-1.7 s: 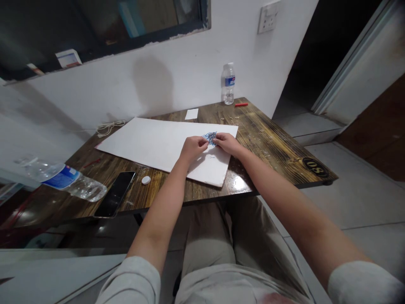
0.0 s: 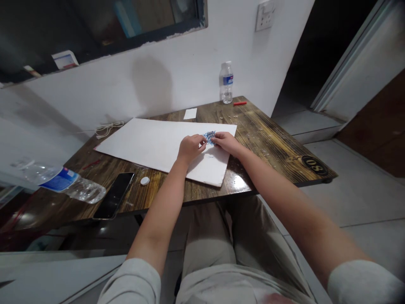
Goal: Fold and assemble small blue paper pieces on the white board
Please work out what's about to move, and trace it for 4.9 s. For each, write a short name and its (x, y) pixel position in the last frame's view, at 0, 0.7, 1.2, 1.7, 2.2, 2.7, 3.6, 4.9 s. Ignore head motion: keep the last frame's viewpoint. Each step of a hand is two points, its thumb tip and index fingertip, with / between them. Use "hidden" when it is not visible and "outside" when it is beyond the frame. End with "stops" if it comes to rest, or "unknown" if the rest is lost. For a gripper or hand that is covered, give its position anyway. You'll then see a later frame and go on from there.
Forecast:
bunch of blue patterned paper pieces: (210, 137) (210, 138) (210, 138) (212, 134) (218, 131) stops
left hand: (204, 144)/(206, 144) (200, 142)/(202, 141) (199, 140)/(200, 140) (202, 144)/(205, 144) (205, 155)/(206, 155) (206, 157)/(206, 155) stops
right hand: (209, 140)/(215, 143) (208, 142)/(212, 145) (208, 143)/(213, 146) (213, 137)/(215, 141) (217, 134)/(218, 137) stops

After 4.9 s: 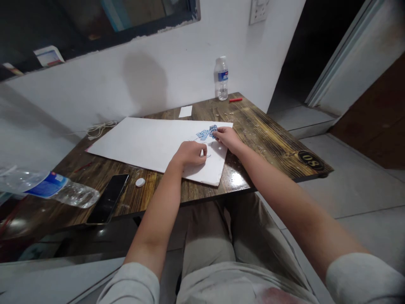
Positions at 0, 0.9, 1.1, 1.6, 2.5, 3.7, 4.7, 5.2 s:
bunch of blue patterned paper pieces: (213, 130) (212, 130) (213, 130) (211, 131) (208, 132) (212, 132) (211, 132) (205, 136)
left hand: (203, 157)/(204, 156) (204, 158)/(204, 159) (204, 158)/(204, 159) (204, 159)/(204, 159) (204, 158)/(205, 159) (205, 157)/(205, 161) (202, 150)/(206, 154) (209, 144)/(209, 134)
right hand: (213, 133)/(213, 137) (213, 133)/(214, 137) (212, 133)/(213, 136) (211, 134)/(213, 138) (204, 136)/(208, 136) (208, 136)/(211, 135) (206, 134)/(210, 136) (204, 134)/(210, 141)

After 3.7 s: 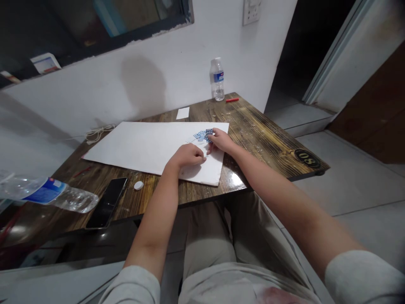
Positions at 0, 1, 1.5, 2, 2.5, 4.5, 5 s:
bunch of blue patterned paper pieces: (209, 133) (208, 133) (202, 138) (190, 136) (164, 140) (168, 142) (185, 136)
left hand: (202, 159)/(203, 162) (199, 152)/(204, 155) (206, 145)/(206, 135) (194, 138)/(191, 133) (160, 139)/(158, 143) (163, 143)/(161, 143) (184, 140)/(188, 136)
right hand: (205, 137)/(208, 136) (203, 135)/(207, 137) (200, 136)/(207, 142) (205, 131)/(204, 139) (209, 144)/(211, 132) (194, 134)/(196, 129) (195, 138)/(197, 135)

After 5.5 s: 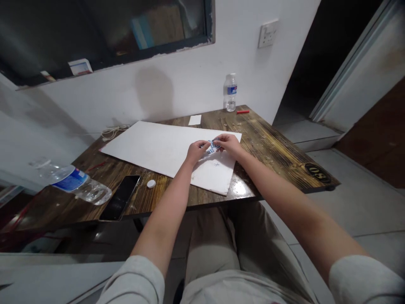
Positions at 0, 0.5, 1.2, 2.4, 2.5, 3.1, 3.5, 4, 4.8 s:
bunch of blue patterned paper pieces: (208, 144) (204, 141) (208, 142) (204, 139) (208, 142) (210, 143) (194, 137) (190, 138) (207, 143)
small blue patterned paper piece: (210, 151) (210, 151) (210, 151) (210, 151) (210, 151) (211, 150) (212, 149) (211, 149) (213, 138)
left hand: (210, 143)/(209, 146) (203, 139)/(202, 142) (206, 140)/(207, 142) (207, 140)/(206, 137) (210, 140)/(209, 139) (216, 141)/(214, 142) (194, 133)/(195, 133) (193, 139)/(193, 136) (209, 145)/(210, 142)
right hand: (210, 143)/(214, 142) (217, 139)/(219, 138) (211, 145)/(213, 146) (212, 139)/(215, 137) (211, 140)/(215, 141) (214, 135)/(211, 136) (213, 152)/(208, 147) (214, 148)/(212, 150) (217, 137)/(217, 139)

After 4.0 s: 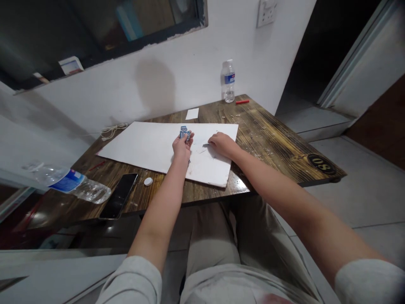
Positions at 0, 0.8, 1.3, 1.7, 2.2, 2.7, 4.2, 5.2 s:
bunch of blue patterned paper pieces: (185, 133) (203, 138) (205, 139) (206, 140) (202, 139) (197, 136) (186, 137) (169, 138)
small blue patterned paper piece: (207, 144) (208, 133) (208, 134) (209, 135) (209, 131) hidden (203, 149) hidden
left hand: (188, 134)/(188, 131) (205, 140)/(206, 137) (204, 139)/(209, 135) (206, 135)/(209, 136) (202, 137)/(205, 136) (198, 135)/(200, 133) (182, 137)/(188, 132) (167, 138)/(167, 133)
right hand: (211, 143)/(209, 145) (213, 131)/(213, 134) (208, 135)/(211, 138) (207, 136)/(211, 139) (211, 132)/(211, 134) (210, 137)/(206, 135) (208, 147)/(203, 148) (191, 159)/(185, 156)

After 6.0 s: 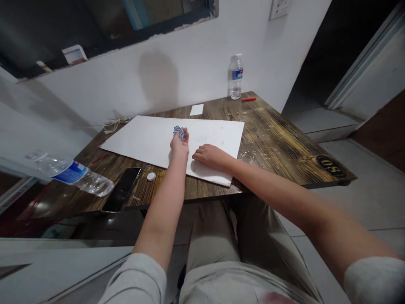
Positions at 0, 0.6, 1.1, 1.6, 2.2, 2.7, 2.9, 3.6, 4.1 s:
bunch of blue patterned paper pieces: (179, 133) (204, 137) (189, 129) (200, 133) (194, 132) (194, 132) (195, 132) (195, 132) (199, 131)
small blue patterned paper piece: (201, 144) (208, 134) hidden hidden hidden hidden hidden hidden hidden
left hand: (178, 131)/(179, 126) (201, 131)/(207, 132) (190, 128)/(190, 127) (202, 132)/(201, 133) (194, 130)/(194, 130) (196, 130)/(195, 130) (197, 130)/(196, 130) (197, 130)/(196, 130) (202, 132)/(199, 129)
right hand: (197, 160)/(197, 161) (212, 132)/(209, 135) (213, 136)/(211, 128) (212, 143)/(206, 135) (209, 147)/(209, 141) (213, 147)/(212, 146) (213, 148)/(214, 149) (219, 140)/(213, 138) (221, 140)/(214, 136)

